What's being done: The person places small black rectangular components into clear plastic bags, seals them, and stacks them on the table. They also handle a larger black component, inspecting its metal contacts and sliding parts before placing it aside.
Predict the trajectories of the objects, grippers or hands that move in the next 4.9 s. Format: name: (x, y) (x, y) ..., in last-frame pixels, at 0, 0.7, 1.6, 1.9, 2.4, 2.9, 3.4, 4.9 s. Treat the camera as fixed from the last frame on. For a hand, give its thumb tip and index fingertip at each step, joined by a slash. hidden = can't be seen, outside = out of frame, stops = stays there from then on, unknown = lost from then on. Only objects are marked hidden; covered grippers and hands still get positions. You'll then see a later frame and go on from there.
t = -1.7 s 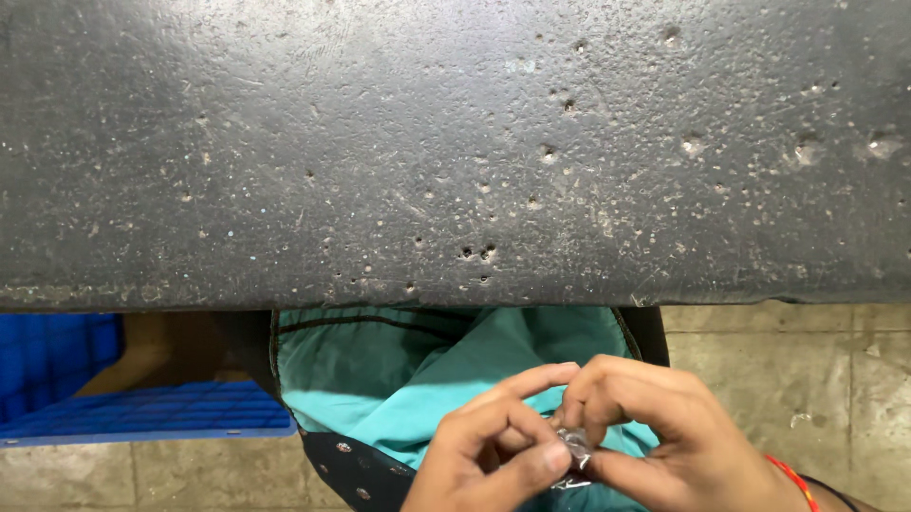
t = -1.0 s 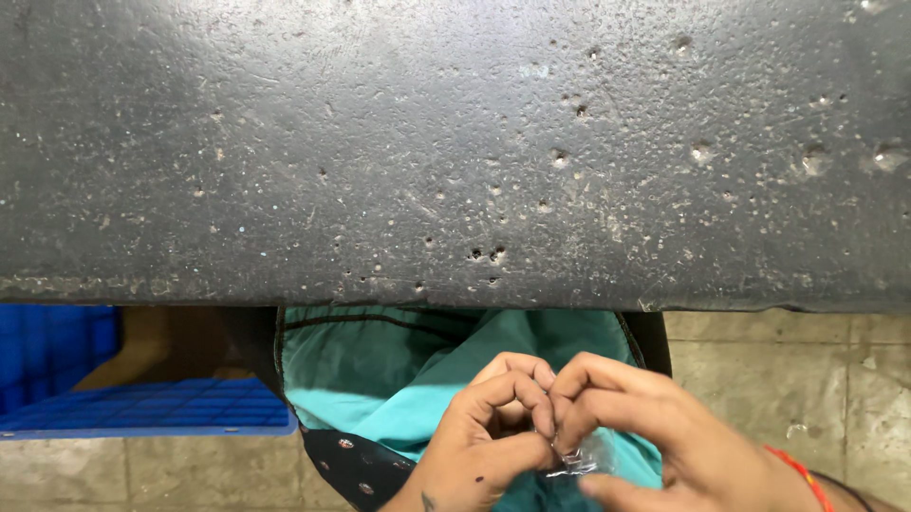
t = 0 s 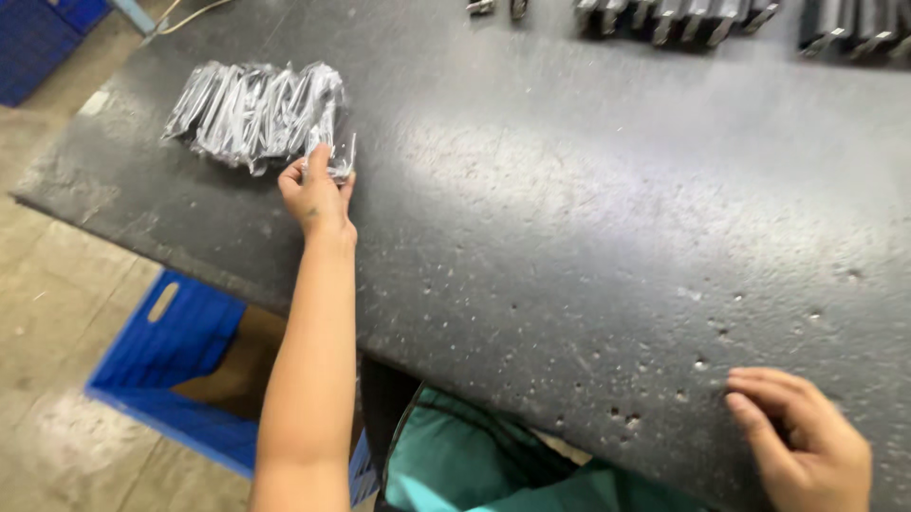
black component in clear plastic bag: (330, 131) (343, 109) stops
black rectangular component with metal clips: (481, 4) (481, 4) (528, 61) (743, 157) (634, 174) (605, 169) (603, 173) (639, 169)
left hand: (321, 143)/(306, 149) (425, 69)/(401, 52) (529, 94)/(535, 114) (675, 182)/(664, 169) (622, 145)/(631, 134) (590, 122)/(609, 131) (577, 128)/(601, 145) (691, 170)/(657, 160)
right hand: (740, 401)/(740, 387) (689, 354)/(692, 350) (632, 205)/(631, 186) (703, 184)/(720, 173) (652, 215)/(668, 167) (665, 212)/(669, 200) (654, 221)/(663, 198) (673, 206)/(684, 201)

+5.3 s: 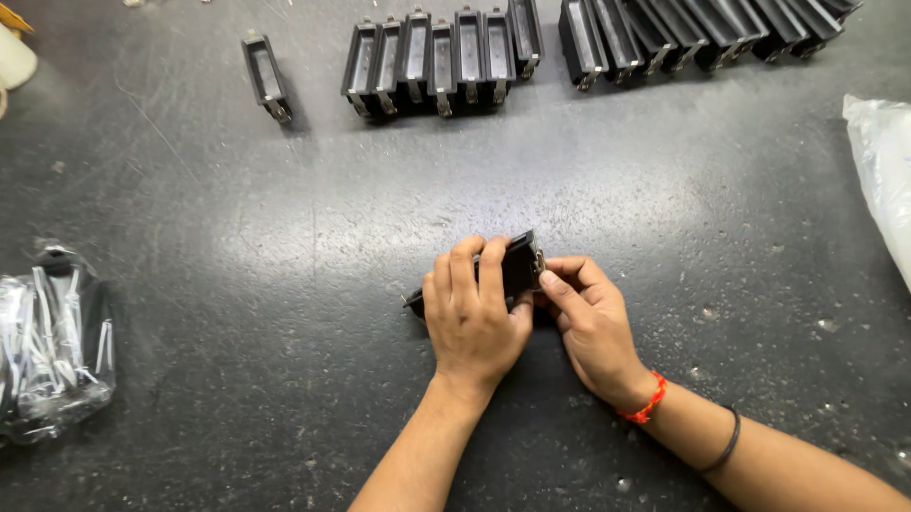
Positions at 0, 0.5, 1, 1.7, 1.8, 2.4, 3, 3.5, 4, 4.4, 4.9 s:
black rectangular component with metal clips: (480, 277) (478, 279) (504, 281) (548, 256) stops
left hand: (518, 287)/(501, 240) (517, 287)/(491, 223) (544, 280)/(533, 228) (504, 274)/(498, 230) (506, 275)/(498, 228) (505, 276)/(496, 228) (504, 275)/(495, 226) (503, 276)/(493, 227) (493, 278)/(486, 225) (490, 276)/(486, 223) (483, 274)/(477, 221)
right hand: (552, 278)/(541, 266) (560, 273)/(543, 264) (551, 272)/(550, 259) (605, 229)/(575, 241) (604, 228)/(573, 239) (601, 229)/(568, 240) (601, 229)/(570, 240) (601, 229)/(570, 240) (599, 232)/(562, 242) stops

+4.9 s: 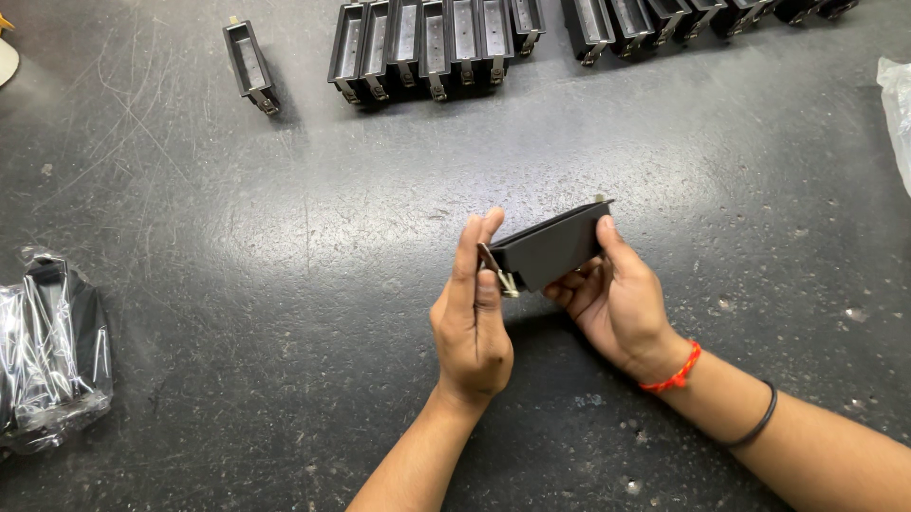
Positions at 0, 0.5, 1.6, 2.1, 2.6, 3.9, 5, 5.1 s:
black rectangular component with metal clips: (549, 249) (547, 250) (535, 338) (484, 331) (489, 305) stops
left hand: (481, 273)/(472, 216) (451, 263)/(452, 210) (589, 417)/(532, 302) (544, 367)/(497, 289) (503, 285)/(487, 256) (483, 262)/(481, 255) stops
right hand: (610, 221)/(567, 238) (608, 244)/(575, 253) (547, 260)/(513, 286) (526, 332)/(513, 345) (530, 320)/(530, 355) (526, 320)/(536, 363) stops

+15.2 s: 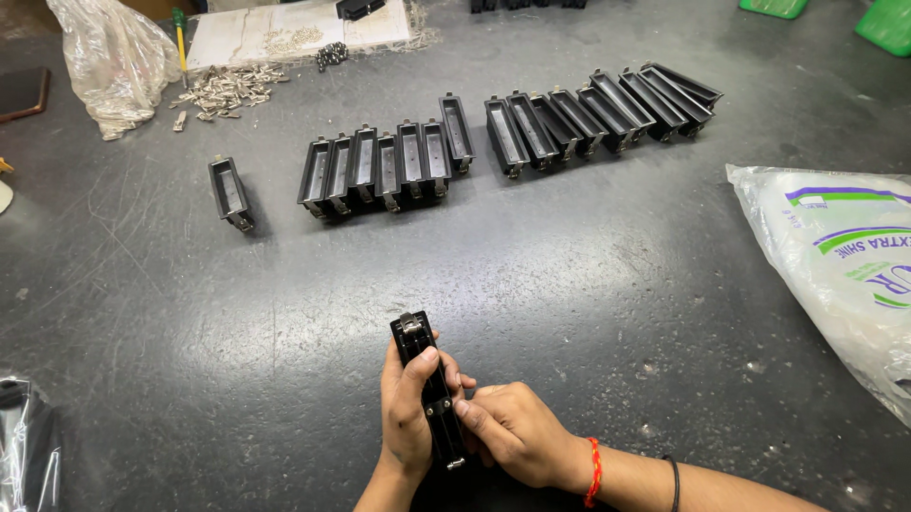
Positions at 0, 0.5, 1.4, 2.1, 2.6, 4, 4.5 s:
black rectangular component with metal clips: (428, 390) (425, 390) (409, 352) (409, 363) (421, 379) (419, 398) (417, 379)
left hand: (427, 350)/(436, 335) (390, 345)/(427, 333) (405, 349)/(411, 332) (407, 359)/(415, 333) (413, 388)/(425, 353) (397, 423)/(423, 344) (388, 387)/(432, 331)
right hand: (464, 406)/(478, 442) (465, 399)/(473, 432) (474, 407)/(487, 359) (494, 429)/(478, 389) (495, 442)/(505, 416) (486, 454)/(497, 427) (483, 453)/(492, 421)

